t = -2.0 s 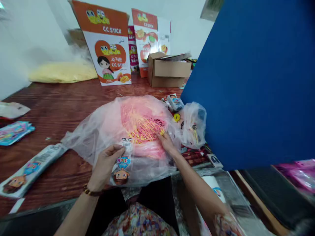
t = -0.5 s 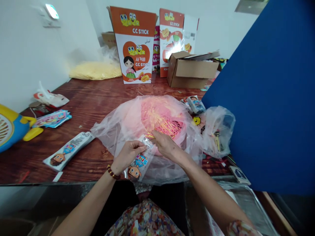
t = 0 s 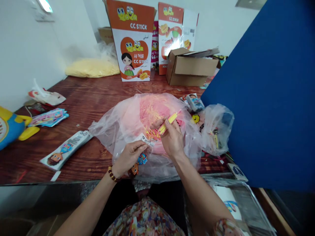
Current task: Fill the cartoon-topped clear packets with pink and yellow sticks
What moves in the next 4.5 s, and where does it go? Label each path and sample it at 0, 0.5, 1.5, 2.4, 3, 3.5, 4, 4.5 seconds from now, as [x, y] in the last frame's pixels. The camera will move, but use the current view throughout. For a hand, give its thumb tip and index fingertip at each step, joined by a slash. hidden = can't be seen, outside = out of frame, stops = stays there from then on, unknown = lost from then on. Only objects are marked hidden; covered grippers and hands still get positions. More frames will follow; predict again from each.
cartoon-printed clear packet: [140, 157] [142, 154] [133, 145] [124, 152] [126, 151] [127, 152] [127, 156] [127, 156]
bunch of yellow sticks: [167, 123] [152, 137] [137, 136] [127, 143] [130, 144] [132, 142] [132, 145] [133, 145]
left hand: [148, 146]/[148, 153] [150, 143]/[150, 146] [140, 140]/[139, 139] [130, 150]/[130, 147] [131, 149]/[131, 147] [132, 147]/[133, 147] [134, 149]/[134, 149] [134, 150]/[133, 150]
right hand: [166, 119]/[164, 120] [153, 130]/[150, 126] [141, 134]/[143, 134] [130, 133]/[131, 138] [132, 134]/[131, 137] [135, 131]/[137, 132] [142, 126]/[142, 129] [139, 130]/[143, 138]

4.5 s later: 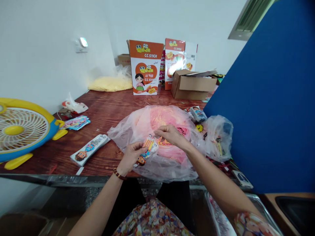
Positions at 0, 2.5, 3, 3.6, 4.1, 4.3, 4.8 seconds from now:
cartoon-printed clear packet: [146, 151] [126, 145] stops
bunch of yellow sticks: [149, 144] [128, 141] stops
left hand: [150, 148]/[148, 149] [126, 143]/[124, 138] [164, 162]/[169, 155] [133, 150]/[134, 146] [95, 140]/[92, 141] [95, 140]/[93, 141] [142, 147]/[142, 144]
right hand: [154, 132]/[157, 139] [223, 132]/[220, 130] [181, 132]/[178, 134] [175, 132]/[175, 133] unknown

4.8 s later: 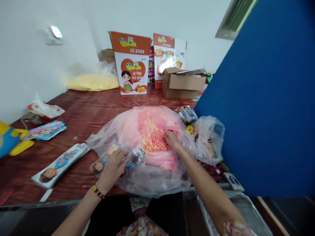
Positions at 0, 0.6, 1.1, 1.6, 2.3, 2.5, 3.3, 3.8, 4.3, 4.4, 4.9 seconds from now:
cartoon-printed clear packet: [132, 159] [132, 159] [132, 159] [132, 159] [134, 159] [135, 157] [137, 152] [143, 162] [143, 163] [146, 164] [147, 164]
bunch of pink sticks: hidden [173, 130] hidden hidden [171, 131] [166, 139] [171, 135] [166, 142] [174, 139] [172, 139] [158, 141]
left hand: [127, 158]/[127, 154] [137, 158]/[135, 156] [138, 158]/[134, 151] [137, 157]/[135, 151] [134, 149]/[135, 150] [136, 148]/[137, 148] [139, 141]/[138, 141] [146, 149]/[144, 151] [149, 153]/[145, 154] [152, 153]/[148, 153] [152, 153]/[149, 159]
right hand: [165, 137]/[163, 138] [170, 133]/[170, 135] [164, 136]/[164, 136] unknown

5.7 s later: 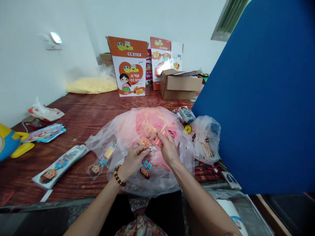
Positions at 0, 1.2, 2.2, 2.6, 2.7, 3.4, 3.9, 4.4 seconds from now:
cartoon-printed clear packet: [147, 161] [139, 146] [137, 150] [138, 153] [138, 153] [138, 153] [105, 145] [104, 157]
bunch of pink sticks: hidden [142, 140] [138, 143] [141, 146] [141, 146] [140, 145] [106, 137] [109, 151]
left hand: [151, 150]/[152, 154] [143, 138]/[144, 137] [145, 149]/[142, 149] [146, 151]/[143, 152] [147, 152]/[144, 152] [145, 153]/[145, 148] [110, 143]/[110, 141] [108, 150]/[106, 143]

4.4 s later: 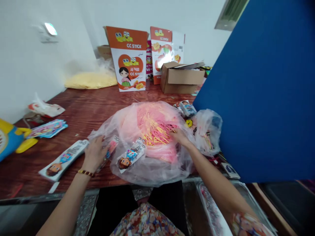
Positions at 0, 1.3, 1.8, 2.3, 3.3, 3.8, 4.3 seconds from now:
cartoon-printed clear packet: [131, 155] [136, 154] [137, 152] [137, 156] [145, 156] [144, 158] [148, 156]
bunch of pink sticks: hidden hidden hidden [170, 129] [160, 135] [167, 129] [168, 129]
left hand: [112, 144]/[109, 138] [139, 146]/[137, 143] [141, 145]/[140, 146] [143, 146]/[141, 148] [152, 146]/[150, 149] [152, 148]/[152, 153] [153, 146]/[155, 149]
right hand: [170, 133]/[169, 135] [165, 129]/[166, 132] [164, 134]/[166, 134] [166, 131]/[164, 132] [158, 135]/[162, 138] [162, 130]/[164, 133] [164, 127]/[156, 129]

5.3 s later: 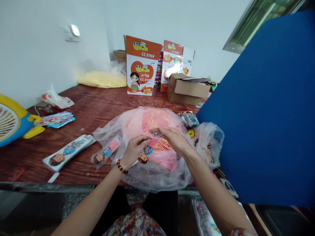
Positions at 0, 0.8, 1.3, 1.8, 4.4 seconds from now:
cartoon-printed clear packet: [148, 149] [145, 148] [141, 150] hidden [112, 151]
bunch of pink sticks: [152, 142] [148, 140] [142, 142] hidden [119, 143]
cartoon-printed clear packet: hidden hidden hidden [132, 158] [141, 154]
left hand: [151, 141]/[152, 141] [150, 146]/[147, 146] [143, 149]/[142, 148] unknown
right hand: [159, 128]/[153, 132] [150, 137]/[158, 143] [144, 143]/[149, 146] [169, 136]/[171, 141] [167, 141]/[167, 140]

